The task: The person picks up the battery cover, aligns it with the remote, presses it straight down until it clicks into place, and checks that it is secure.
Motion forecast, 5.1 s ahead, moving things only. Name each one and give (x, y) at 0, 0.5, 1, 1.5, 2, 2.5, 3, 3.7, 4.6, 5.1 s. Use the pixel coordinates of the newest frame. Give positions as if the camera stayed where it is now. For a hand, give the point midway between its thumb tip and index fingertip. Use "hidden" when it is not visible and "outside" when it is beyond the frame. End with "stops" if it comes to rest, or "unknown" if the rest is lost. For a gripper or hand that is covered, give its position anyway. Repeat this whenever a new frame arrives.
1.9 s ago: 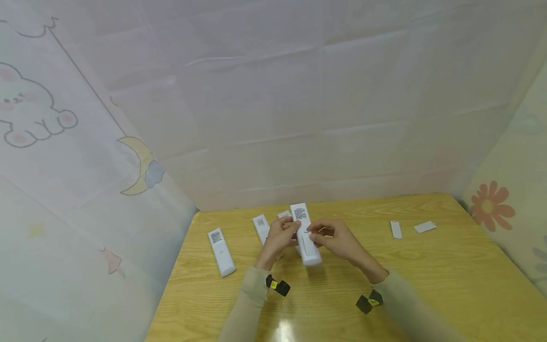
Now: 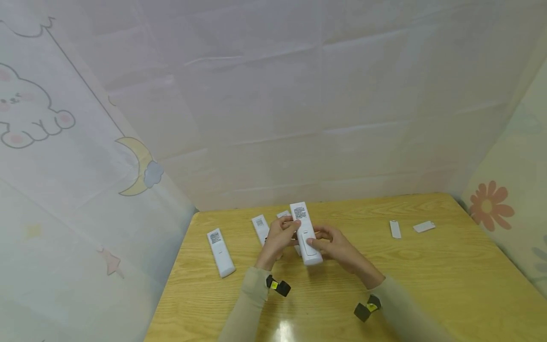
white remote control: (306, 234) (306, 234) (306, 233) (304, 233) (298, 234) (288, 231) (280, 229) (268, 229) (250, 236) (247, 243)
white battery cover: (309, 245) (309, 245) (309, 245) (308, 244) (302, 245) (293, 241) (285, 239) (272, 239) (255, 247) (252, 253)
left hand: (303, 219) (303, 219) (303, 219) (302, 220) (296, 221) (284, 219) (275, 219) (262, 219) (246, 229) (242, 236)
right hand: (315, 236) (313, 238) (313, 237) (313, 238) (308, 238) (304, 241) (297, 240) (284, 240) (268, 250) (263, 256)

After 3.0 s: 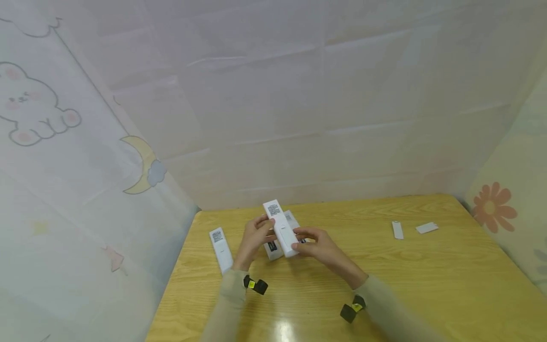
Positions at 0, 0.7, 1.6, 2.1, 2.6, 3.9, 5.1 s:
white remote control: (282, 228) (269, 228) (252, 235) (249, 242) (248, 244) stops
white battery cover: (287, 238) (274, 239) (257, 246) (253, 252) (252, 254) (251, 258) hidden
left hand: (277, 218) (264, 219) (248, 228) (244, 236) (244, 239) (245, 244) (264, 232)
right hand: (298, 239) (286, 240) (270, 250) (265, 255) (264, 259) (261, 262) (291, 240)

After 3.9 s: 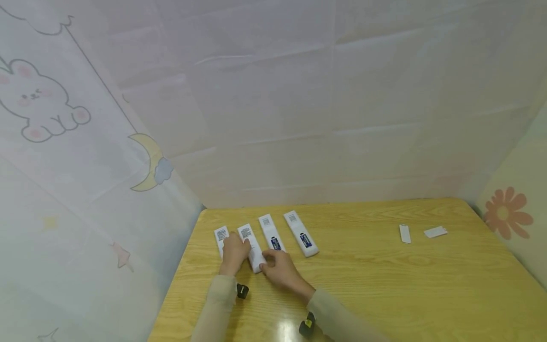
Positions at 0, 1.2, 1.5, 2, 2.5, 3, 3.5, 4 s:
left hand: (249, 244) (269, 232) (273, 232) (278, 233) (278, 233) (274, 231) stops
right hand: (265, 262) (296, 241) (307, 235) (319, 230) (338, 219) (359, 213) (376, 212) (388, 211)

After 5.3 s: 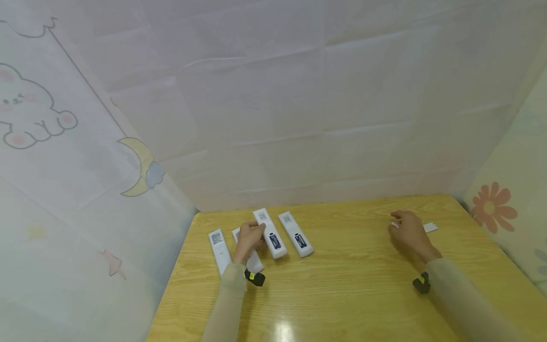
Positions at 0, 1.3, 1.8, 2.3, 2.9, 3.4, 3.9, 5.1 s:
white remote control: (270, 233) (273, 233) (271, 233) (273, 233) (277, 233) (280, 233) (284, 233) (295, 233)
white battery cover: (394, 225) (396, 232) (393, 228) (387, 224) (375, 217) (362, 218) (350, 219) (329, 224)
left hand: (267, 225) (269, 224) (269, 224) (270, 224) (274, 224) (278, 223) (281, 222) (293, 222)
right hand: (399, 221) (404, 226) (401, 222) (395, 218) (383, 210) (370, 209) (358, 211) (337, 217)

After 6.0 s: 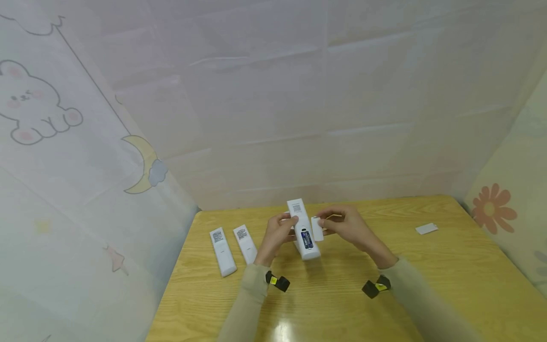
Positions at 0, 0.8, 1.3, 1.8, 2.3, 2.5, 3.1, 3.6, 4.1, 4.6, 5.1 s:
white battery cover: (317, 229) (312, 234) (312, 236) (312, 236) (313, 237) stops
right hand: (325, 221) (319, 224) (319, 226) (320, 227) (318, 230) (317, 229) (317, 229) (315, 233) stops

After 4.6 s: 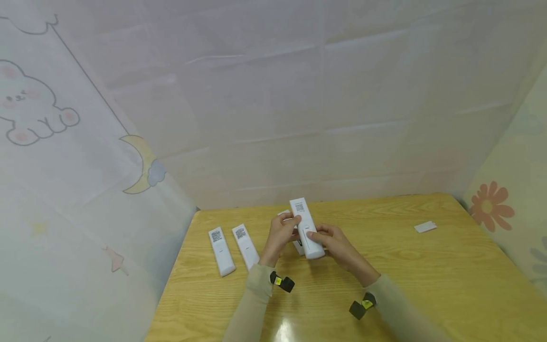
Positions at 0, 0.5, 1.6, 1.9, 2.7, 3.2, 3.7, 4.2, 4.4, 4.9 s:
white remote control: (306, 228) (306, 228) (294, 227) (290, 227) (279, 230) (277, 232) (274, 236) (273, 239) stops
white battery cover: (310, 239) (309, 240) (299, 238) (294, 237) (284, 240) (282, 242) (279, 245) (278, 249) stops
left hand: (304, 216) (303, 216) (292, 215) (287, 214) (275, 220) (272, 222) (269, 227) (269, 231) stops
right hand: (313, 233) (313, 234) (309, 237) (307, 239) (300, 245) (297, 247) (294, 250) (292, 252) stops

